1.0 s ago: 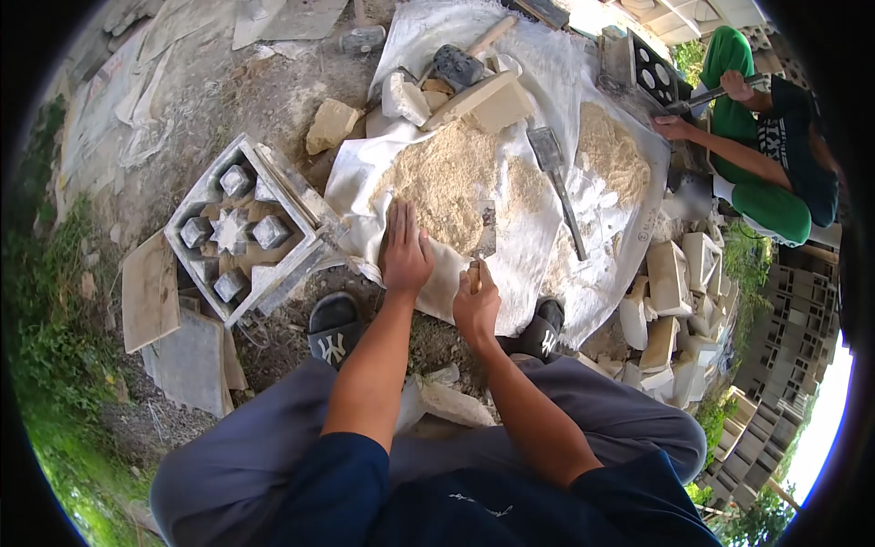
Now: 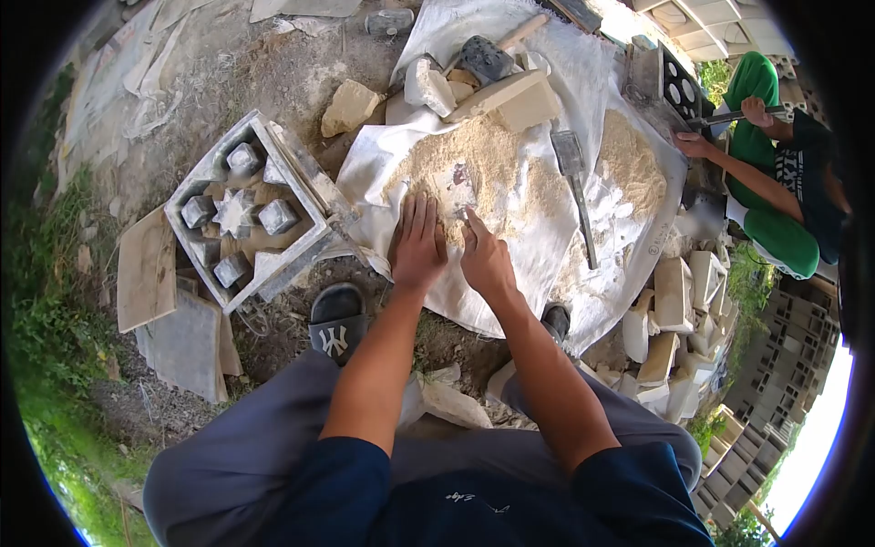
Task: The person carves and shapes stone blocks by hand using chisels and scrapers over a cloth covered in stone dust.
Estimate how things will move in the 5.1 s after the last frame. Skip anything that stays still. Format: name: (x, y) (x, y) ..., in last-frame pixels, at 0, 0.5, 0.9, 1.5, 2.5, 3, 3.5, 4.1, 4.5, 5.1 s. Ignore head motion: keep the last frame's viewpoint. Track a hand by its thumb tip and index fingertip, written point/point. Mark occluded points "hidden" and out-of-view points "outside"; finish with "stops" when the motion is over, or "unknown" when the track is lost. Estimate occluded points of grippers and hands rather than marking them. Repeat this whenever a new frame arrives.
small metal trowel: (462, 196) (482, 222) (508, 186) (482, 207) (478, 198) (511, 206) (507, 209) (480, 210) (526, 168) (517, 166)
left hand: (437, 227)/(430, 199) (437, 230)/(430, 199) (439, 228)/(432, 200) (441, 230)/(432, 198) (445, 229)/(435, 196) (467, 244)/(464, 206) unknown
right hand: (467, 231)/(470, 210) (495, 242)/(491, 226) (522, 229)/(524, 209) (493, 224)/(495, 222) (490, 211)/(490, 215) (525, 228)/(521, 226) (519, 235)/(515, 234) (496, 233)/(492, 223) (525, 193)/(529, 177) (512, 199)/(514, 199)

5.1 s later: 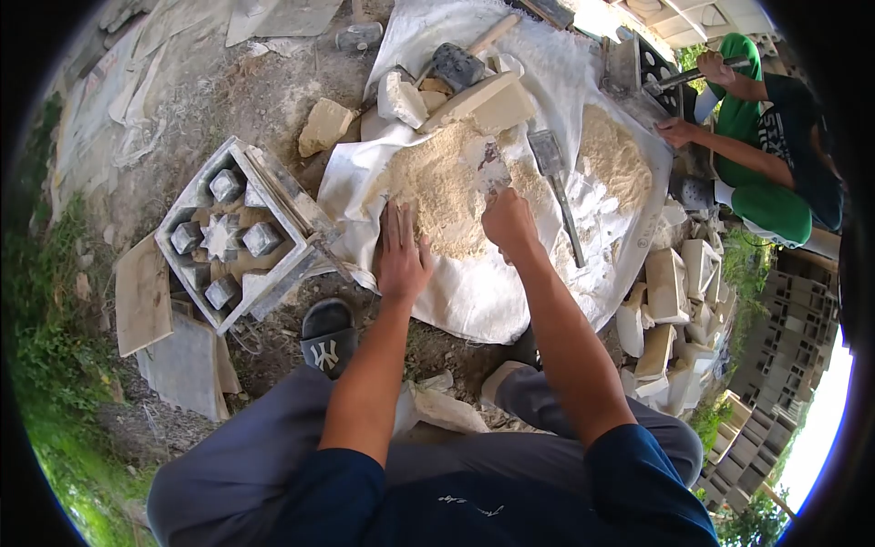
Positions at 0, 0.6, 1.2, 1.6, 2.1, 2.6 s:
small metal trowel: (492, 171) (452, 180) (498, 205) (483, 211) (485, 197) (495, 195)
left hand: (423, 235)/(404, 202) (420, 237)/(400, 205) (404, 165)/(397, 149) (451, 197)/(444, 175) (426, 191)/(419, 181) (416, 194)/(414, 188)
right hand: (489, 205)/(493, 204) (455, 212)/(453, 192) (485, 244)/(500, 230) (469, 242)/(470, 243) (479, 243)/(486, 229) (491, 244)/(500, 222)

